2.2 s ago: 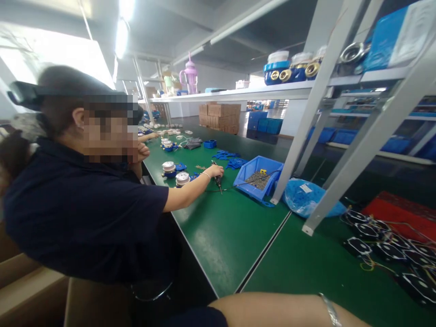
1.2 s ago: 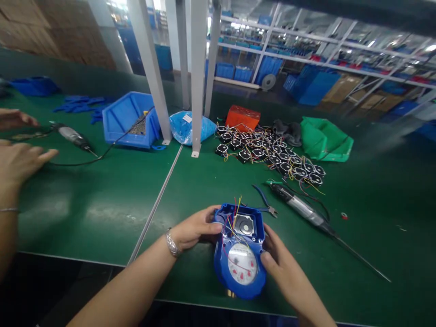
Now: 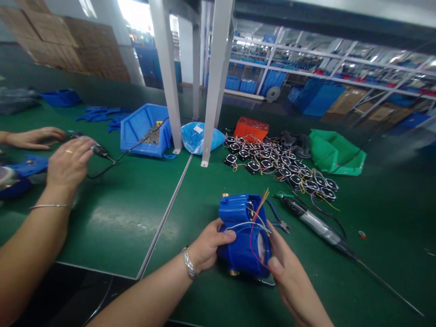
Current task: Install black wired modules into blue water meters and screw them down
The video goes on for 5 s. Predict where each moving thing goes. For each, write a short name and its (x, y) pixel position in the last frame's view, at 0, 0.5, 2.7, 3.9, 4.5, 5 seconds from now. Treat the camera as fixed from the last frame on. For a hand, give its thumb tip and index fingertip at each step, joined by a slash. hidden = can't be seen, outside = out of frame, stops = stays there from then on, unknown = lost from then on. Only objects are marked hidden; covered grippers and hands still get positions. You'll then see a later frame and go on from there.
blue water meter with black module: (244, 236) (251, 243) (268, 249) (264, 249) stops
left hand: (237, 237)/(241, 220) (251, 266)/(246, 225) (259, 288)/(244, 232) (259, 284)/(244, 230) (251, 271)/(244, 230) (238, 242)/(243, 233)
right hand: (268, 249)/(263, 220) (259, 251)/(267, 224) (277, 279)/(274, 251) (270, 275)/(268, 247) (270, 277)/(264, 237) (268, 278)/(262, 228)

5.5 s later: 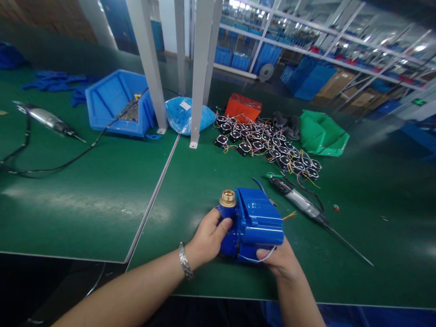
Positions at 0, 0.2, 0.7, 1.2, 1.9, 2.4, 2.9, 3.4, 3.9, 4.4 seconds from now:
blue water meter with black module: (251, 226) (251, 226) (250, 225) (249, 223) (248, 225) (247, 226) (236, 222) (256, 225) (262, 229) (247, 221)
left hand: (231, 217)/(233, 212) (230, 217)/(233, 212) (232, 215)/(232, 215) (233, 215)/(234, 212) (234, 218)/(234, 216) (233, 217)/(236, 210) (228, 209)/(230, 209) (240, 247)/(248, 207) (238, 267)/(246, 207) (237, 236)/(247, 209)
right hand: (258, 250)/(256, 207) (258, 250)/(256, 207) (256, 249)/(258, 207) (258, 241)/(257, 205) (255, 249)/(257, 208) (261, 250)/(252, 214) (254, 230)/(244, 219) (271, 213)/(250, 207) (270, 214)/(251, 205) (262, 219)/(254, 216)

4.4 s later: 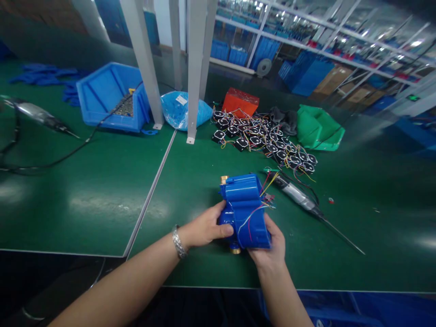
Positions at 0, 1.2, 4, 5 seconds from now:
blue water meter with black module: (245, 213) (231, 212) (234, 201) (232, 211)
left hand: (234, 228)/(244, 202) (223, 200)/(216, 179) (223, 188)/(221, 182) (221, 188)/(218, 181)
right hand: (259, 211)/(251, 209) (245, 217)/(249, 202) (253, 183)/(243, 179) (262, 192)/(243, 187)

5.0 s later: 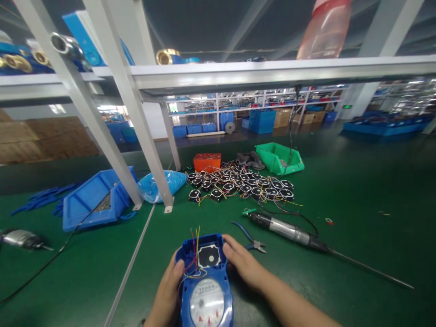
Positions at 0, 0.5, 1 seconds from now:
right hand: (224, 244)/(214, 244) (253, 223)/(254, 211) (293, 241)/(280, 228)

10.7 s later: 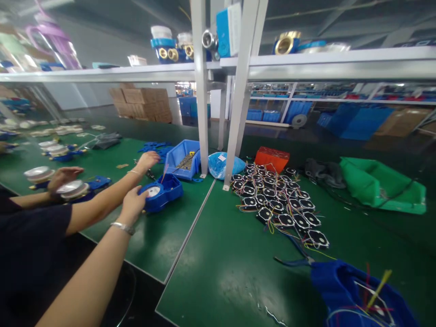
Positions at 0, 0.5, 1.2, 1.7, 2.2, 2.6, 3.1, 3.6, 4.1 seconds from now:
blue water meter with empty compartment: (161, 193) (178, 210) (207, 239) (245, 278) (251, 284) (253, 291) (261, 300) (266, 308) (263, 307)
blue-handled cutting pliers: (298, 256) (298, 256) (298, 256) (303, 289) (302, 299) (293, 289) (279, 237) (264, 235) (263, 236)

